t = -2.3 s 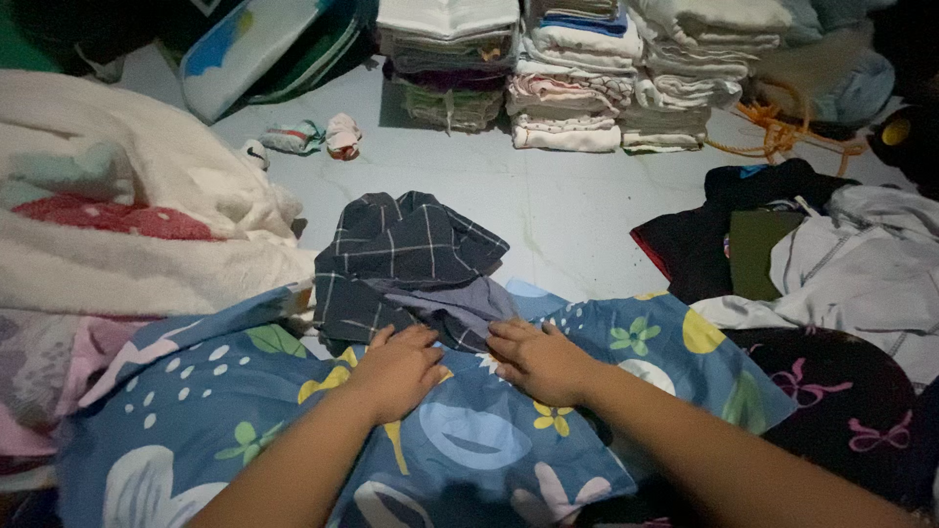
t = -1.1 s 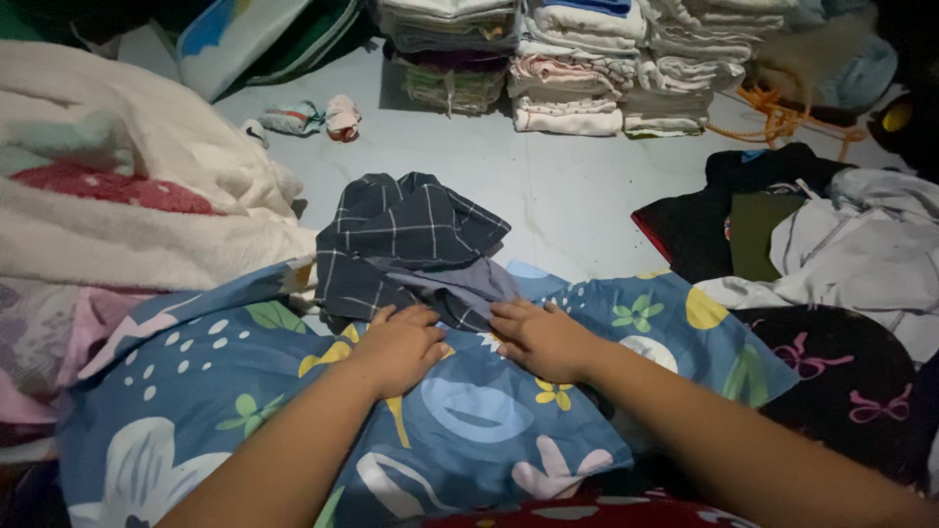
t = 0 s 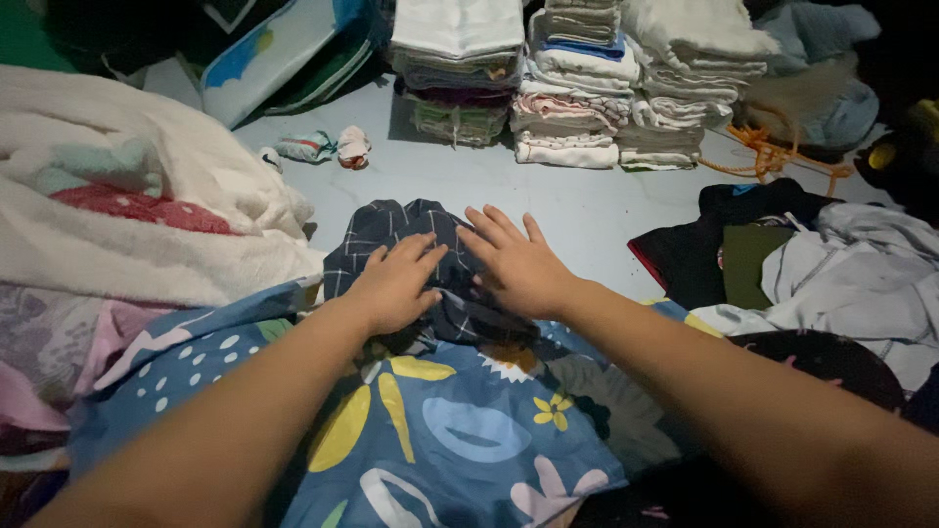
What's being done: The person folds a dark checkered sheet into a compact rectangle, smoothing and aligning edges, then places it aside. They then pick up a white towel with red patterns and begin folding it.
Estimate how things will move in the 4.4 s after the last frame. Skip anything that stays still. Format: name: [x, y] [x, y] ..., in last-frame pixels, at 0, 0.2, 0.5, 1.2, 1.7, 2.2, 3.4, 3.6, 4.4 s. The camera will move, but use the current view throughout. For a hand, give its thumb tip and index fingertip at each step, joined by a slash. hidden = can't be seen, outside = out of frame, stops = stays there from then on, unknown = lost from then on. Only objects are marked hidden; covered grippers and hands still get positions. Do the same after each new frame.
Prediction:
dark checkered sheet: [437, 274] [437, 274] [437, 274] [437, 274] [432, 261] [441, 267] [496, 271] [494, 294] [498, 281]
left hand: [435, 302]/[442, 248] [438, 297]/[438, 241] [439, 282]/[439, 229] [435, 292]/[430, 244] [437, 278]/[431, 232] [460, 231]/[466, 222] [504, 121]/[484, 133] [539, 119]/[520, 123] [469, 175]/[461, 165]
right hand: [482, 286]/[461, 231] [474, 279]/[450, 228] [470, 274]/[448, 221] [475, 274]/[480, 235] [477, 261]/[475, 250] [472, 230]/[465, 226] [589, 107]/[585, 110] [543, 129]/[525, 129] [628, 102]/[612, 96]

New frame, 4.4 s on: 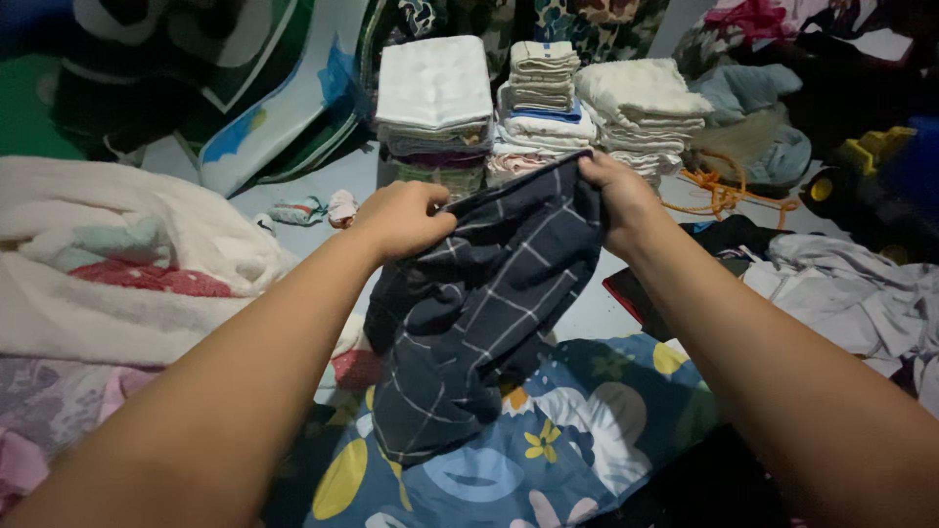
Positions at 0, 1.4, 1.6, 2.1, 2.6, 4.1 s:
dark checkered sheet: [472, 308] [475, 316] [476, 313] [475, 315] [477, 321] [491, 327]
left hand: [448, 222]/[442, 214] [475, 206]/[479, 179] [451, 210]/[458, 186] [493, 218]/[497, 203] [497, 222]/[506, 204] [471, 280]/[471, 267]
right hand: [579, 156]/[566, 151] [509, 210]/[509, 204] [501, 204]/[482, 178] [508, 207]/[495, 177] [509, 213]/[535, 188] [577, 210]/[578, 201]

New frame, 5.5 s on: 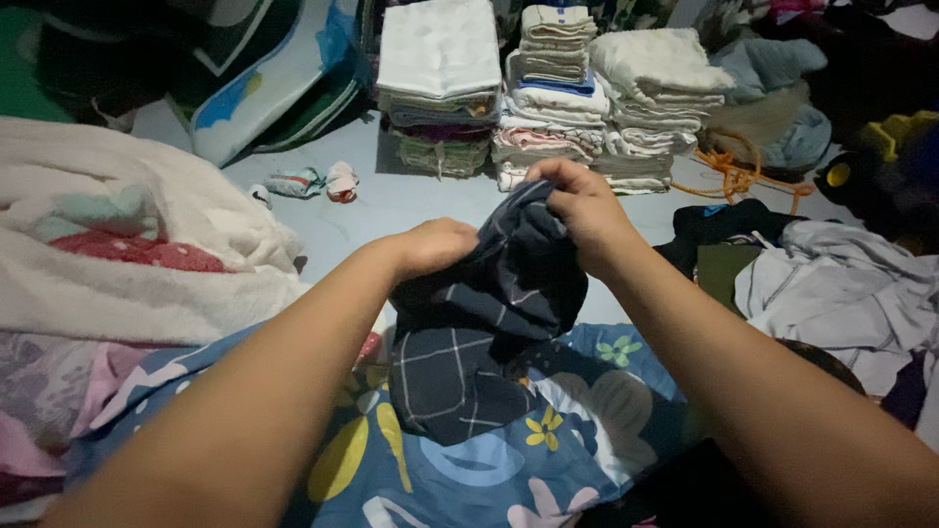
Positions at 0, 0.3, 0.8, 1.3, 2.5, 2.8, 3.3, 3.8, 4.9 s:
dark checkered sheet: [484, 315] [488, 306] [488, 277] [479, 299] [500, 168] [497, 119] [487, 124] [476, 95] [471, 148]
left hand: [473, 246]/[473, 253] [445, 239]/[443, 228] [453, 176]/[444, 163] [495, 186]/[503, 156] outside outside outside outside outside
right hand: [538, 202]/[529, 182] [564, 188]/[564, 166] [586, 158]/[583, 147] [517, 206]/[526, 199] [621, 60]/[617, 25] [641, 31]/outside outside outside outside

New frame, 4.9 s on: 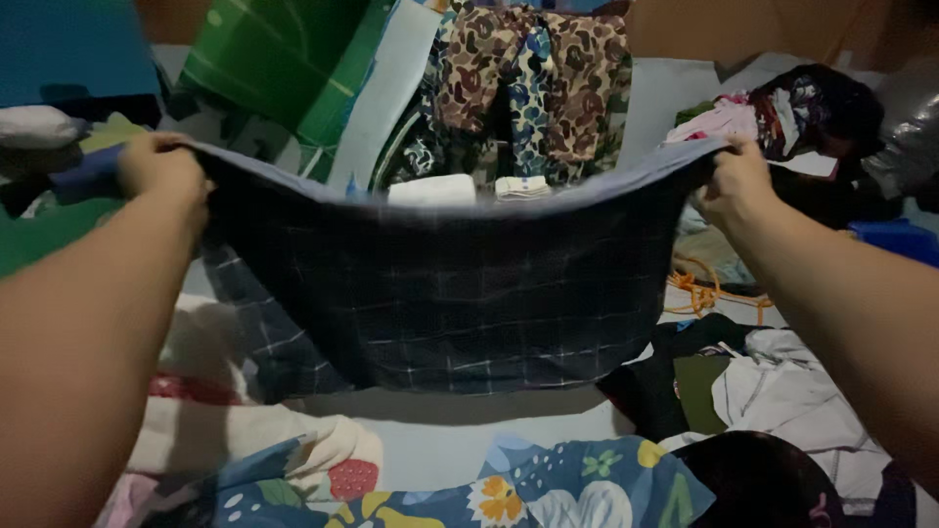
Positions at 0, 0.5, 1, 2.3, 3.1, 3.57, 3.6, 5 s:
dark checkered sheet: [448, 290] [442, 341] [447, 350] [476, 368] [476, 315] [464, 305] [463, 305] [448, 287]
left hand: [175, 158]/[191, 144] [377, 182]/[376, 169] [451, 243]/[449, 209] [434, 338]/[439, 302] [338, 231]/[343, 235] [324, 179]/[323, 179] [326, 180]/[321, 180] [269, 184]/[275, 188]
right hand: [717, 149]/[719, 134] [535, 192]/[536, 177] [481, 248]/[478, 237] [517, 247]/[523, 236] [600, 184]/[606, 172] [604, 192]/[605, 171] [604, 191]/[605, 171] [586, 184]/[578, 173]

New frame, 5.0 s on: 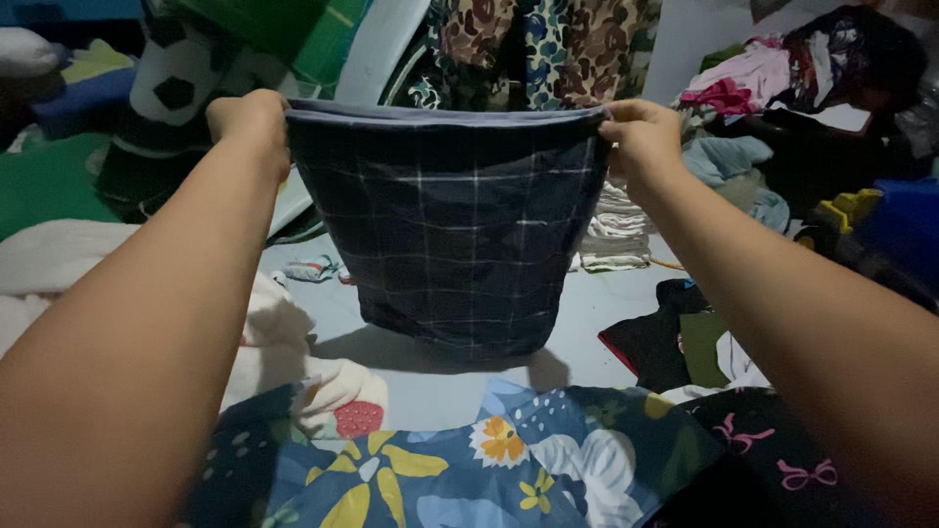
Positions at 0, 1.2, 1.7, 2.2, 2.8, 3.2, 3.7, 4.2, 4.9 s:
dark checkered sheet: [455, 232] [453, 253] [463, 289] [463, 310] [458, 327] [440, 336] [412, 352] [441, 366] [475, 383]
left hand: [268, 114]/[275, 119] [301, 139]/[292, 129] [486, 189]/[477, 156] [477, 196]/[478, 190] [461, 235]/[459, 234] [407, 244]/[409, 239] [311, 274]/[317, 277] [302, 310]/[305, 314] [459, 322]/[458, 305]
right hand: [606, 126]/[598, 113] [595, 135]/[588, 122] [503, 161]/[503, 149] [485, 201]/[488, 189] [467, 264]/[467, 253] [468, 366]/[479, 353] [517, 370]/[533, 361] [530, 313]/[546, 317] [493, 329]/[495, 321]

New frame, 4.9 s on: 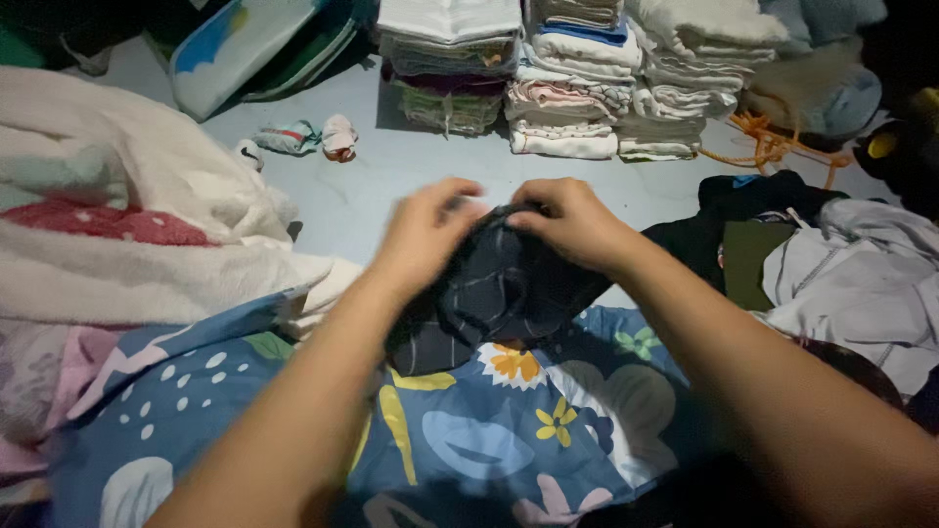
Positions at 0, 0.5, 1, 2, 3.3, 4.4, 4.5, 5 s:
dark checkered sheet: [491, 286] [495, 295] [469, 269] [472, 270] [470, 269] [473, 286] [473, 284] [467, 245]
left hand: [478, 215]/[475, 192] [495, 241]/[494, 226] [434, 209]/[430, 191] [431, 216]/[426, 201] [457, 218]/[454, 192] [468, 231]/[486, 211] [471, 232]/[482, 214] [435, 179]/[417, 143]
right hand: [517, 225]/[518, 213] [514, 242]/[507, 228] [553, 227]/[561, 215] [549, 202]/[548, 195] [532, 231]/[543, 189] [529, 208]/[524, 192] [529, 206]/[523, 187] [623, 156]/[619, 133]

